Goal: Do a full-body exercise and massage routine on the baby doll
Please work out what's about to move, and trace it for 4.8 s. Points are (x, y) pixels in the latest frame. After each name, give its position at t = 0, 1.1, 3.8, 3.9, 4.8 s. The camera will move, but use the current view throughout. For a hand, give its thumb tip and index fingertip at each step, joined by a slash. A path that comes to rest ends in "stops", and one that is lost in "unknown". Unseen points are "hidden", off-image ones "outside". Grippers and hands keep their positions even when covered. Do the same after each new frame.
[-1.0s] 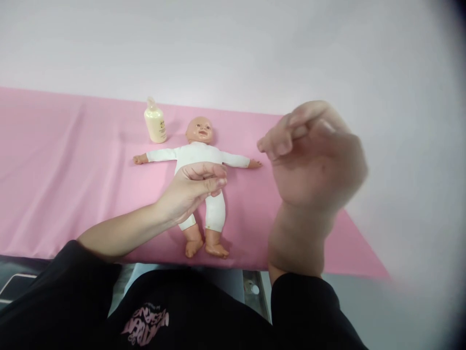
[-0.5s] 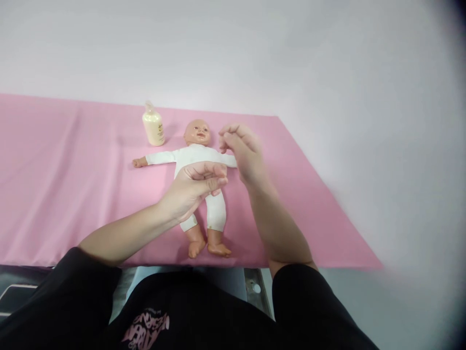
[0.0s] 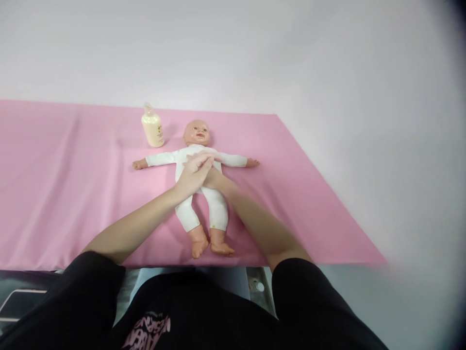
left hand: (214, 157)/(222, 164) (187, 160)/(188, 151) (172, 151)/(152, 136) (173, 152)/(153, 136) (176, 157)/(159, 142)
right hand: (191, 162)/(187, 163) (182, 193)/(175, 188) (226, 148)/(241, 133) (226, 147)/(241, 133) (224, 152)/(243, 137)

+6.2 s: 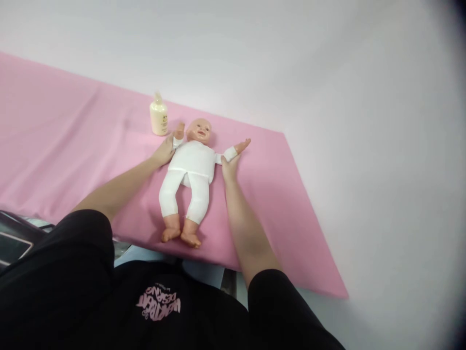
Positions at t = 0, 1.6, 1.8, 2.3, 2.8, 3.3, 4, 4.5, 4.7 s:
right hand: (221, 153)/(242, 143) (223, 153)/(231, 141) (209, 160)/(202, 150) (219, 154)/(228, 140) (235, 154)/(251, 146) (213, 158)/(211, 147) (240, 157)/(252, 149) (213, 159)/(210, 147) (216, 155)/(220, 143)

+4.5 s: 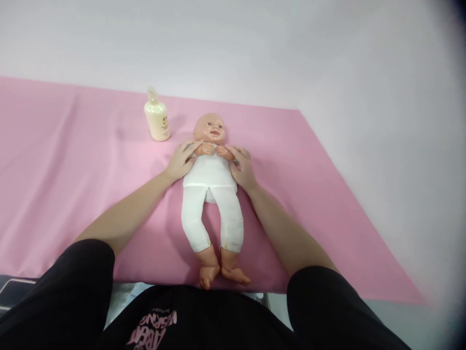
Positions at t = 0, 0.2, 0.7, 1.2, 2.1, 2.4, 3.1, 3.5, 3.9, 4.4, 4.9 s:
left hand: (200, 157)/(203, 142) (195, 152)/(193, 135) (162, 136)/(159, 131) (198, 154)/(198, 139) (163, 135)/(160, 130) (184, 144)/(177, 127) (175, 140)/(170, 130) (166, 134)/(164, 133) (196, 153)/(193, 138) (169, 135)/(170, 134) (166, 134)/(173, 135)
right hand: (230, 160)/(224, 147) (233, 156)/(236, 140) (259, 151)/(268, 140) (230, 160)/(228, 146) (259, 153)/(274, 141) (242, 153)/(254, 133) (245, 152)/(259, 135) (252, 151)/(264, 136) (230, 160)/(225, 148) (246, 151)/(253, 133) (242, 152)/(245, 136)

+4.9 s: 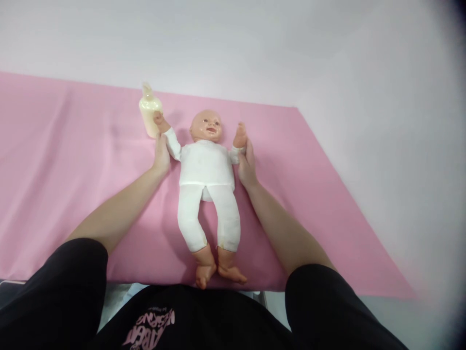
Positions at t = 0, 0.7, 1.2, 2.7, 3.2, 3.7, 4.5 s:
left hand: (162, 132)/(169, 133) (166, 135)/(169, 130) (185, 144)/(178, 131) (191, 151)/(191, 134) (152, 131)/(156, 127) (180, 143)/(178, 127) (151, 130)/(157, 122)
right hand: (239, 150)/(243, 133) (246, 147)/(252, 132) (237, 153)/(243, 136) (230, 158)/(231, 143) (258, 150)/(266, 142) (233, 156)/(239, 137) (255, 151)/(266, 140)

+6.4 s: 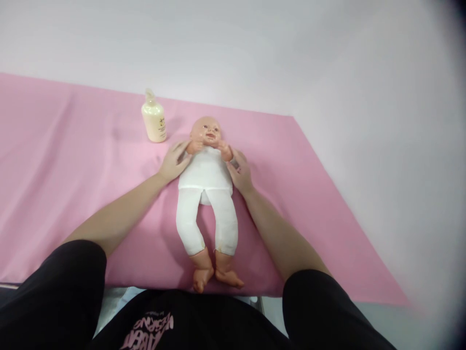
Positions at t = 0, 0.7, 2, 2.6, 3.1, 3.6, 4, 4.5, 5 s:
left hand: (192, 155)/(191, 141) (151, 138)/(155, 136) (152, 138)/(158, 133) (195, 158)/(193, 143) (157, 136)/(152, 133) unknown
right hand: (227, 161)/(228, 145) (257, 158)/(263, 145) (258, 154)/(264, 143) (225, 161)/(227, 144) (256, 156)/(267, 147) (227, 162)/(232, 142) (231, 158)/(243, 139) (256, 158)/(262, 149) (228, 160)/(233, 142)

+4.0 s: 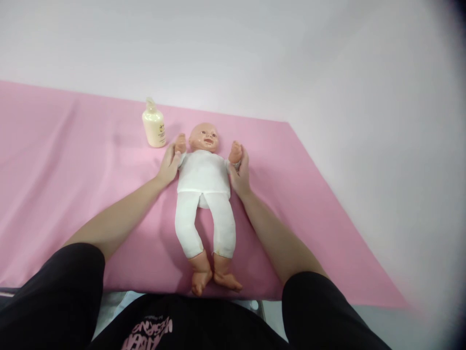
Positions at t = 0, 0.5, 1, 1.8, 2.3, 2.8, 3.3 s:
left hand: (179, 151)/(182, 142) (148, 144)/(155, 138) unknown
right hand: (229, 163)/(240, 145) (253, 162)/(259, 154) (226, 164)/(230, 147) (221, 171)/(216, 153) stops

